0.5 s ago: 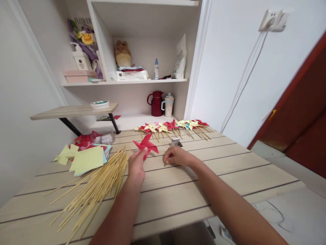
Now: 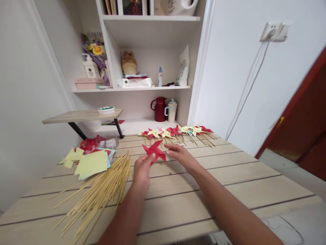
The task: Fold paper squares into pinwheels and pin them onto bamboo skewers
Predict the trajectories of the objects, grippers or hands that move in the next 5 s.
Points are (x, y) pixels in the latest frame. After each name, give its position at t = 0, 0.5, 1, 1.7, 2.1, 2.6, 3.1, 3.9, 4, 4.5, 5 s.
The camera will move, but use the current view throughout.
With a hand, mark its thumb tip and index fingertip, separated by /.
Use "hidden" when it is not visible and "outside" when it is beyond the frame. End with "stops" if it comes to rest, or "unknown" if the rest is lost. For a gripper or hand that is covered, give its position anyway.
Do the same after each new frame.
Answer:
red paper pinwheel: (154, 150) (164, 154) (165, 155) (166, 153) (166, 154) (163, 153) (157, 153) (151, 150) stops
left hand: (157, 154)/(156, 154) (164, 158)/(164, 156) (166, 159)/(166, 159) (166, 158)/(161, 156) (164, 158)/(162, 158) (162, 156)/(162, 155) (158, 156)/(158, 156) (152, 153)/(150, 154) (153, 154)/(151, 155) (155, 155)/(153, 157) (154, 154)/(153, 156)
right hand: (166, 152)/(164, 146) (164, 156)/(164, 155) (165, 157)/(164, 157) (166, 155)/(165, 155) (165, 156)/(164, 156) (165, 152)/(167, 156) (168, 146)/(167, 148) (174, 169)/(172, 168) (175, 171)/(173, 170) (173, 178)/(171, 173) (172, 176)/(172, 174)

